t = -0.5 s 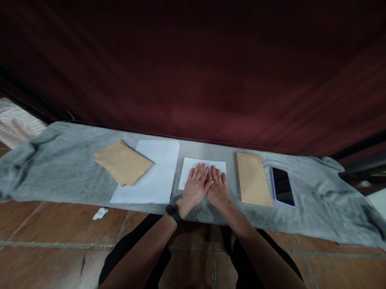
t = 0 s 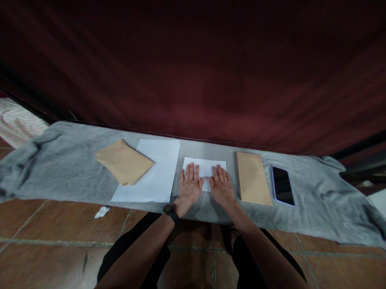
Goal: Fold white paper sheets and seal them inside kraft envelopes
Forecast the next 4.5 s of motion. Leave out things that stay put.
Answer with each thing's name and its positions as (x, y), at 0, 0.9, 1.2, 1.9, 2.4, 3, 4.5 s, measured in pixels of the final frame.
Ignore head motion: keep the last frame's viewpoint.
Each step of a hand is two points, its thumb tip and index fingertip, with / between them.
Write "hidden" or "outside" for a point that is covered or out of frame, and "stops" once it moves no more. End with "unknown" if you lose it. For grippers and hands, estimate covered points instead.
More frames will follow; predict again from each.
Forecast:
left hand: (202, 179)/(197, 167) (204, 193)/(207, 177) (201, 194)/(202, 178) (200, 193)/(196, 176) (201, 178)/(202, 166) (201, 172)/(201, 162) (195, 172)/(193, 161)
right hand: (211, 179)/(214, 168) (202, 191)/(203, 176) (202, 195)/(207, 179) (214, 192)/(222, 178) (205, 177)/(205, 167) (205, 171)/(207, 163) (204, 179)/(207, 169)

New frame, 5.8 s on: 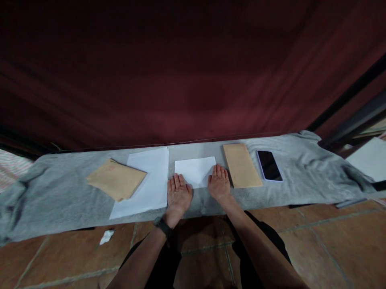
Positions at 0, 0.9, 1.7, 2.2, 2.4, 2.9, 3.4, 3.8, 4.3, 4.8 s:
left hand: (187, 186)/(182, 175) (192, 177)/(189, 166) (192, 171)/(189, 162) (190, 172)/(183, 163) (190, 172)/(183, 163) (192, 172)/(186, 162) (200, 175)/(199, 165) (201, 175)/(197, 165) (192, 172)/(187, 163) (194, 180)/(192, 170)
right hand: (210, 176)/(214, 165) (203, 168)/(206, 161) (198, 168)/(201, 160) (204, 168)/(210, 159) (205, 167)/(212, 159) (199, 173)/(199, 164) (203, 174)/(201, 164) (202, 173)/(201, 163) (206, 171)/(209, 161) (198, 187)/(197, 174)

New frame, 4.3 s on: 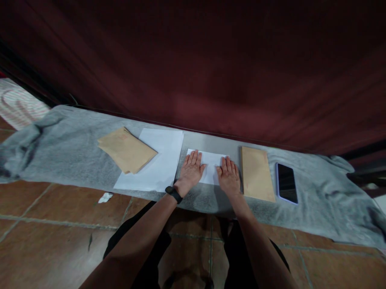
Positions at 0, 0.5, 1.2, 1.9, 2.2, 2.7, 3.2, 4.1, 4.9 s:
left hand: (204, 165)/(200, 154) (205, 174)/(204, 162) (202, 189)/(199, 171) (206, 182)/(209, 168) (204, 178)/(208, 166) (201, 169)/(198, 157) (205, 164)/(208, 154) (197, 163)/(194, 151) (193, 161)/(185, 153)
right hand: (219, 169)/(224, 159) (208, 182)/(209, 169) (213, 190)/(223, 175) (209, 179)/(211, 166) (208, 176)/(209, 166) (219, 169)/(225, 161) (209, 161)/(211, 155) (214, 169)/(223, 158) (195, 183)/(205, 167)

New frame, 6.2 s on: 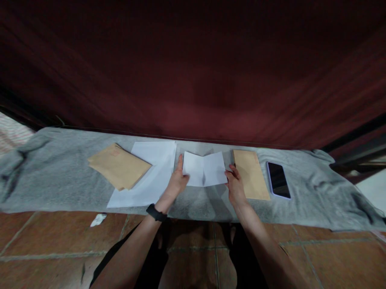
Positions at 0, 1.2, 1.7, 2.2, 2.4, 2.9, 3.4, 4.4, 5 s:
right hand: (226, 173)/(228, 167) (204, 184)/(206, 172) (207, 186)/(205, 173) (212, 184)/(217, 171) (212, 184)/(219, 172) (209, 170)/(209, 161) (206, 169)/(208, 161) (213, 169)/(219, 160) (203, 169)/(204, 161)

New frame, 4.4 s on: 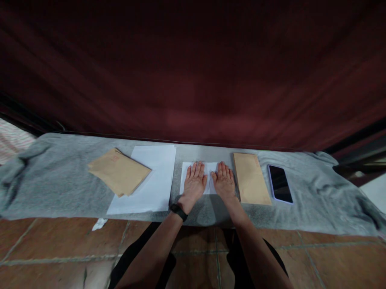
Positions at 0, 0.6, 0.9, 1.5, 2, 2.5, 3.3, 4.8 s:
left hand: (204, 176)/(202, 165) (202, 177)/(203, 166) (201, 175)/(199, 164) (197, 174)/(191, 164) (206, 188)/(201, 175) (209, 207)/(209, 190) (209, 218)/(205, 199) (212, 220)/(207, 199)
right hand: (214, 173)/(220, 164) (203, 173)/(204, 165) (208, 172)/(209, 164) (215, 173)/(221, 164) (215, 173)/(221, 164) (214, 174)/(221, 164) (190, 196)/(185, 189) (184, 184)/(181, 176)

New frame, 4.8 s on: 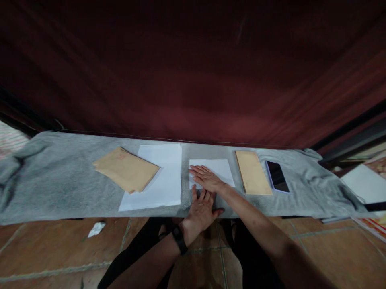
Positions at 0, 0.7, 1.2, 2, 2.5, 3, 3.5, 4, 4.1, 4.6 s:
left hand: (223, 209)/(216, 192) (220, 203)/(217, 189) (221, 191)/(220, 179) (224, 168)/(223, 160) (214, 175)/(210, 165) (213, 179)/(213, 168) (211, 173)/(209, 163) (204, 170)/(199, 160) (206, 170)/(202, 160) (210, 171)/(209, 162)
right hand: (194, 179)/(189, 172) (215, 182)/(214, 171) (220, 191)/(220, 178) (221, 189)/(222, 178) (226, 183)/(227, 177) (217, 174)/(216, 166) (217, 172)/(218, 163) (221, 170)/(226, 162) (221, 169)/(224, 161) (213, 169)/(212, 162)

